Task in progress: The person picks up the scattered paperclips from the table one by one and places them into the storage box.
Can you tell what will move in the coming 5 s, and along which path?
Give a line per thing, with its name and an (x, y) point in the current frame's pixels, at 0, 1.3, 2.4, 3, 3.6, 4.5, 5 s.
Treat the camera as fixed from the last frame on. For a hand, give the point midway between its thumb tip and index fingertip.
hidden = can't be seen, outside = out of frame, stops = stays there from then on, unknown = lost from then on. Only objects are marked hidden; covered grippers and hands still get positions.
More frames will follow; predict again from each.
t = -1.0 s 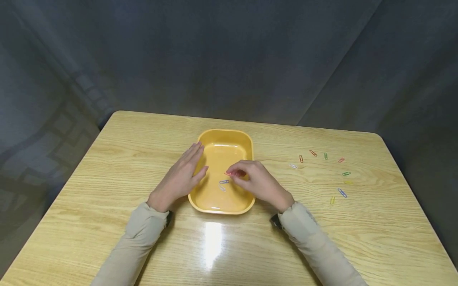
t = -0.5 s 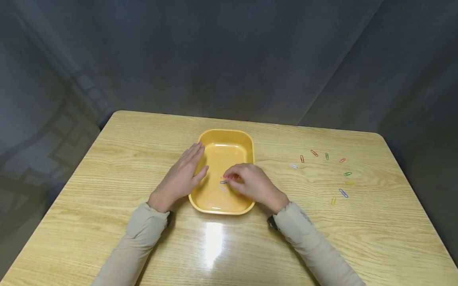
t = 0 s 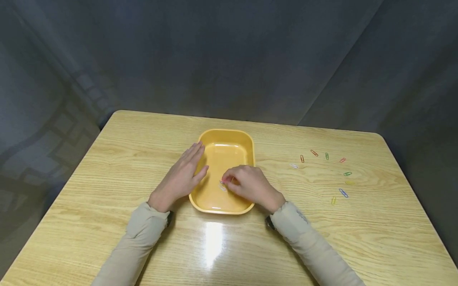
right hand: (226, 184) (237, 174) (268, 176) (289, 182) (310, 186) (331, 186) (330, 192)

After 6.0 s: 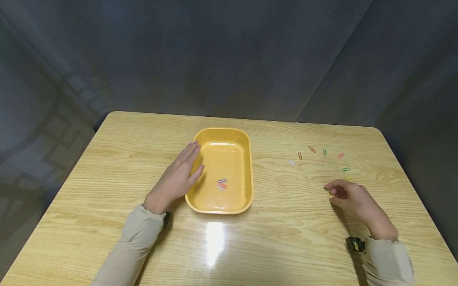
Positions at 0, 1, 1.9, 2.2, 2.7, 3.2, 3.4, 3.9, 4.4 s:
yellow paperclip: (331, 196) (328, 195) (322, 190) (318, 189) (311, 185) (296, 181) (290, 181) (275, 176) (256, 173)
right hand: (333, 197) (333, 199) (328, 193) (325, 192) (319, 187) (303, 185) (297, 183) (280, 179) (262, 176)

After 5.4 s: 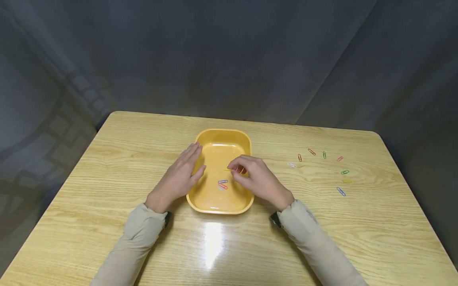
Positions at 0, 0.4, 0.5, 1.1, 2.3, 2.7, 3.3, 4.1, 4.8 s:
yellow paperclip: (230, 169) (225, 170) (223, 171) (221, 176) stops
right hand: (233, 172) (228, 171) (227, 172) (224, 176) (225, 173) (230, 169) (245, 167) (274, 171) (304, 177)

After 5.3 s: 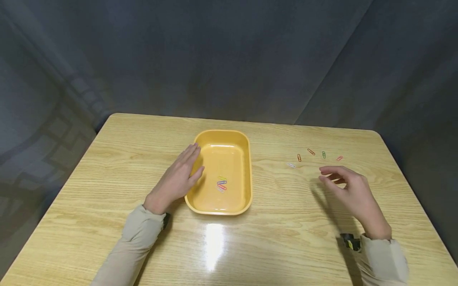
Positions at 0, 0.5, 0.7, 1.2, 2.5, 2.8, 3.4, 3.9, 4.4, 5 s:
right hand: (324, 176) (335, 179) (339, 181) (344, 185) (346, 197) (344, 196) (344, 196) (342, 196) (341, 198) (341, 200)

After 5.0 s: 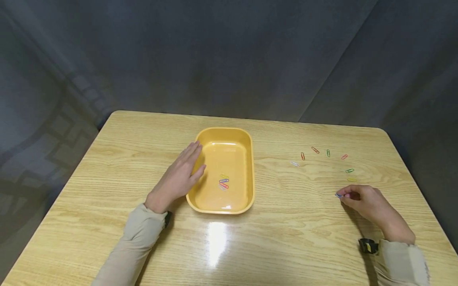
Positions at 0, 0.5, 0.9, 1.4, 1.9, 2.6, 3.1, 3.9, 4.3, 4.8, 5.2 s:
blue paperclip: (339, 195) (337, 194) (333, 190) (320, 187) (306, 182) (279, 173) (265, 169) (241, 172) (232, 176) (226, 180) (226, 181)
right hand: (345, 200) (343, 198) (338, 193) (325, 190) (311, 185) (284, 174) (269, 171) (244, 174) (236, 178) (230, 180) (230, 180)

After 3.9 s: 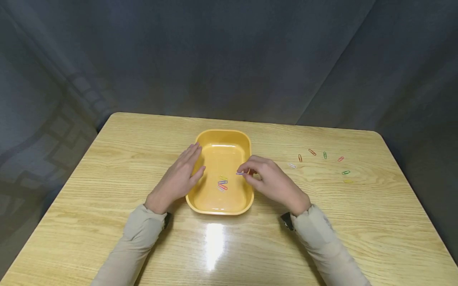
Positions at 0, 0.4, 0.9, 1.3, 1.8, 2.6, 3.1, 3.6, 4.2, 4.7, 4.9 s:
blue paperclip: (240, 172) (231, 177) (226, 181) (226, 181) stops
right hand: (243, 175) (235, 179) (229, 181) (229, 181) (229, 182) (231, 183) (227, 182) (228, 178) (239, 169) (250, 167) (254, 167)

